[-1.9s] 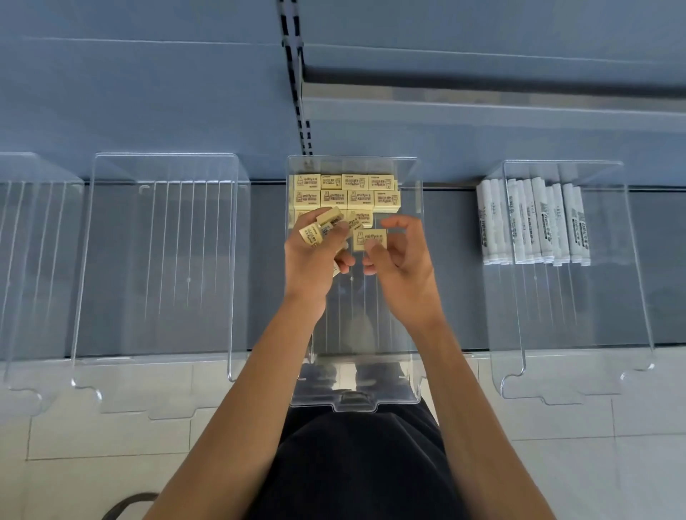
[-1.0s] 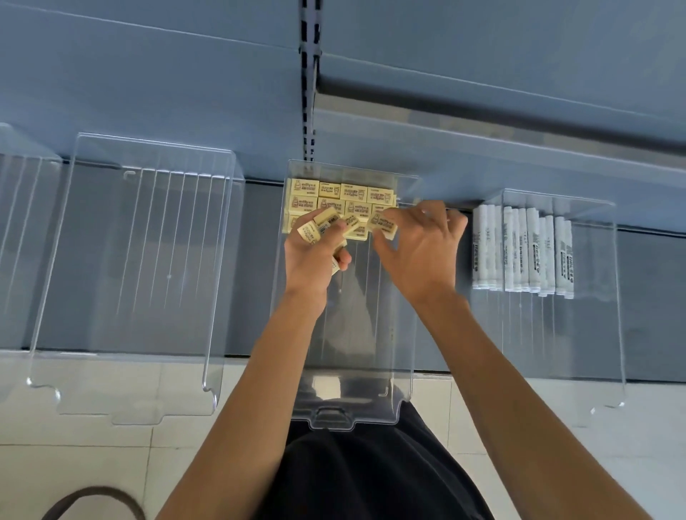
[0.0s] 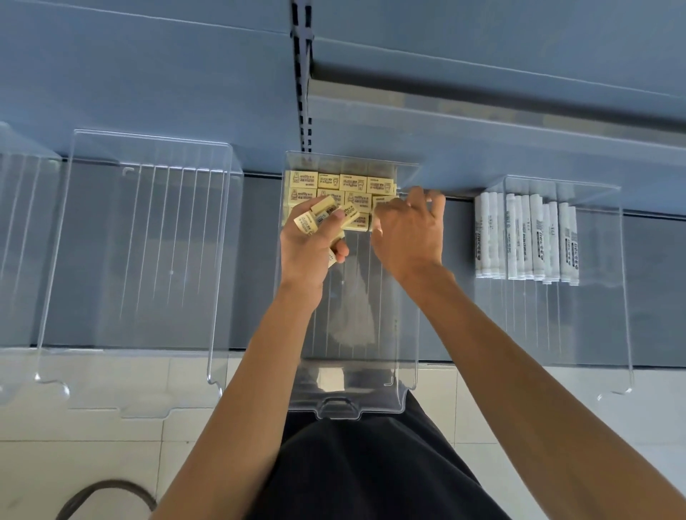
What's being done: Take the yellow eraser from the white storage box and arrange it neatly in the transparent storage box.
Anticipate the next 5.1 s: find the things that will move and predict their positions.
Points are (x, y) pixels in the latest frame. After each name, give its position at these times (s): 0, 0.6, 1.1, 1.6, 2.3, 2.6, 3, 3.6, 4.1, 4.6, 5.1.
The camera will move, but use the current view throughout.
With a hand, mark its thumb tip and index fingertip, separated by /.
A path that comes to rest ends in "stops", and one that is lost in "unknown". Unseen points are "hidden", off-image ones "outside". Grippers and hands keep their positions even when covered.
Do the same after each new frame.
yellow eraser: hidden (344, 252) (318, 288) (328, 271) (301, 234) (295, 232) hidden hidden hidden hidden hidden
yellow eraser: hidden hidden hidden hidden (272, 240) (264, 239) (291, 241) (322, 242) (335, 236) (325, 232) (323, 233)
handful of yellow erasers: (323, 215) (306, 246) (275, 271) (275, 272) (262, 264) (252, 261) (267, 260) (290, 263) (292, 259) (289, 254) (285, 254)
left hand: (342, 215)/(333, 203) (330, 247)/(328, 229) (300, 272)/(298, 251) (301, 269)/(294, 249) (277, 254)/(280, 238) (270, 252)/(273, 235) (284, 246)/(297, 239) (314, 250)/(330, 236) (316, 247)/(318, 242) (310, 237)/(307, 233) (306, 236)/(303, 229)
right hand: (383, 222)/(383, 220) (336, 258)/(341, 247) (310, 301)/(324, 288) (324, 279)/(330, 268) (306, 242)/(308, 234) (300, 247)/(303, 235) (323, 240)/(304, 237) (337, 240)/(333, 240) (335, 241)/(343, 230) (327, 234)/(336, 232) (326, 249)/(330, 239)

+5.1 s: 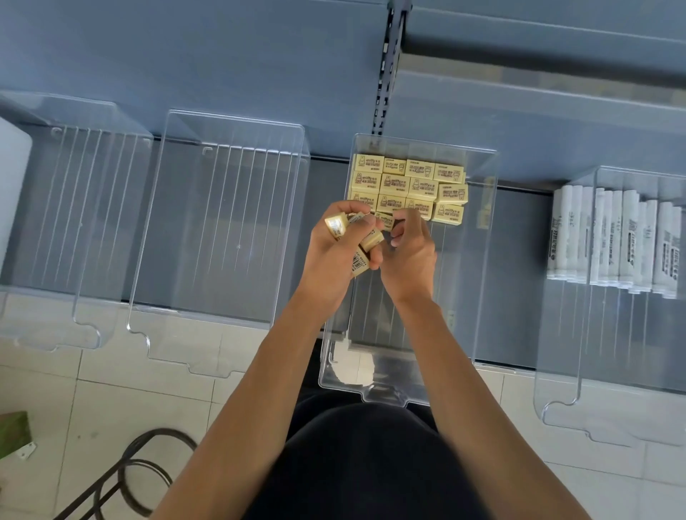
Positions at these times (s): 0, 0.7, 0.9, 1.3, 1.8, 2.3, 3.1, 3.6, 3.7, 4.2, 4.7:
yellow eraser: (372, 240) (370, 242) (371, 230) (394, 234) (384, 232) (384, 222) (362, 201) stops
yellow eraser: hidden hidden hidden (364, 243) (343, 239) (340, 230) (317, 221) (322, 220) (318, 217) (375, 226) (398, 221)
left hand: (374, 221)/(370, 214) (373, 230)/(372, 215) (374, 241)/(385, 212) (386, 248)/(390, 205) (374, 236)/(382, 213) (369, 222)/(381, 226) (347, 204)/(335, 236) (320, 202)/(331, 229) (312, 214)/(334, 228) (390, 227)/(373, 237) (383, 230)/(393, 241)
right hand: (386, 237)/(392, 228) (385, 228)/(385, 226) (393, 224)/(387, 232) (395, 240)/(392, 250) (378, 245)/(387, 223) (407, 212)/(398, 218) (376, 210)/(377, 194) (370, 203)/(367, 194) (374, 207)/(373, 190) (399, 204)/(384, 209) (404, 229)/(406, 221)

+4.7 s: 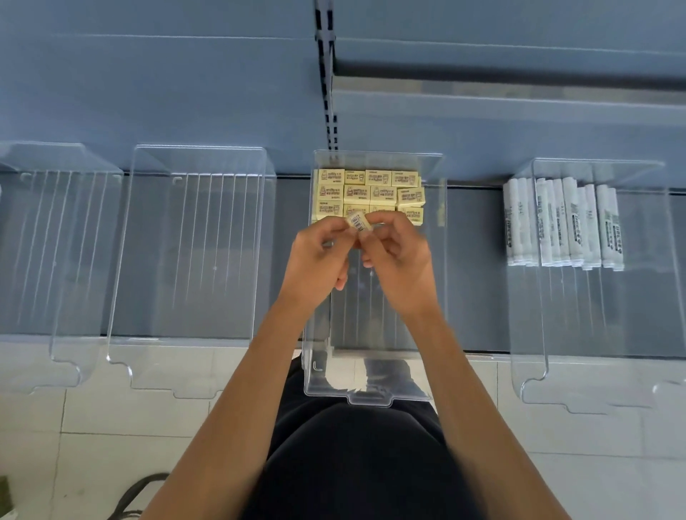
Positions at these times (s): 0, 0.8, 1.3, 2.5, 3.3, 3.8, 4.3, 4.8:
yellow eraser: (359, 223) (383, 218) (364, 240) (370, 231) stops
yellow eraser: hidden hidden hidden hidden hidden (345, 252) (362, 244) (368, 229)
left hand: (347, 233)/(357, 242) (355, 225)/(362, 216) (354, 238)/(361, 245) (341, 239)/(352, 234) (342, 237)/(356, 235) (349, 266)/(353, 240) (377, 246)/(368, 235) (354, 221)/(353, 222)
right hand: (365, 230)/(366, 222) (381, 222)/(386, 219) (375, 237)/(366, 233) (379, 240)/(376, 229) (366, 237)/(362, 236) (379, 242)/(366, 242) (373, 241)/(372, 244) (363, 241)/(372, 219)

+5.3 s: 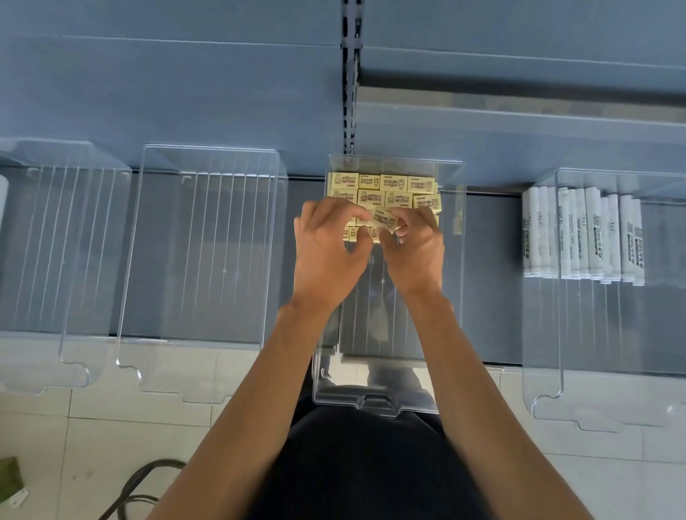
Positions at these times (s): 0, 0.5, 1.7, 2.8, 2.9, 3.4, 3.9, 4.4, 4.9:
yellow eraser: (384, 219) (366, 220) hidden hidden hidden hidden hidden hidden hidden
left hand: (359, 229)/(364, 218) (351, 242)/(352, 217) (72, 471)/(61, 440) outside outside outside outside outside outside
right hand: (384, 228)/(391, 212) (377, 226)/(375, 216) (119, 434)/(110, 399) outside outside outside outside outside outside

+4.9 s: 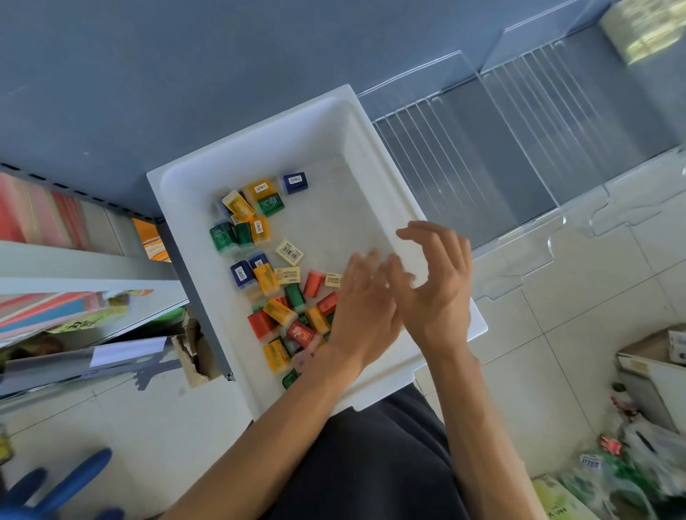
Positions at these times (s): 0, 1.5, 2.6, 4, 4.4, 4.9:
left hand: (409, 292)/(395, 276) (379, 242)/(375, 237) (379, 237)/(351, 213) (399, 260)/(386, 264) (394, 273)/(385, 264) (413, 275)/(400, 283)
right hand: (395, 255)/(399, 235) (406, 231)/(398, 229) (406, 234)/(398, 230) (409, 234)/(399, 227) stops

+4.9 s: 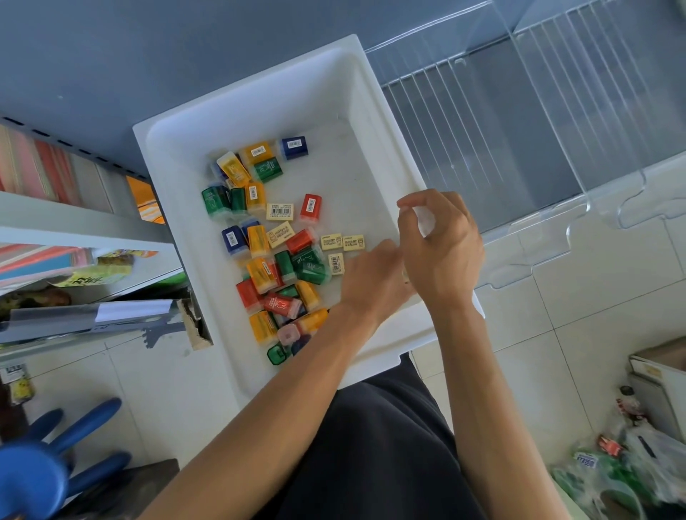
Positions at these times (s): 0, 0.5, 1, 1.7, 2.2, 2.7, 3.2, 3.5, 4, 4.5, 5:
handful of yellow erasers: hidden (351, 242) (356, 245) (355, 256) (356, 266) (347, 269) (355, 266) (368, 235) outside outside outside
left hand: (413, 257)/(400, 264) (361, 237)/(347, 227) (361, 241)/(355, 228) (369, 272)/(362, 256) (371, 277)/(351, 253) (361, 275)/(346, 249) (376, 271)/(369, 269) (389, 227)/(390, 235) outside outside outside
right hand: (414, 210)/(401, 202) (412, 212)/(396, 205) (409, 215)/(399, 207) (415, 214)/(402, 203) (418, 217)/(400, 204) (415, 219)/(403, 203) (405, 230)/(399, 214) (448, 242)/(430, 225) outside outside outside

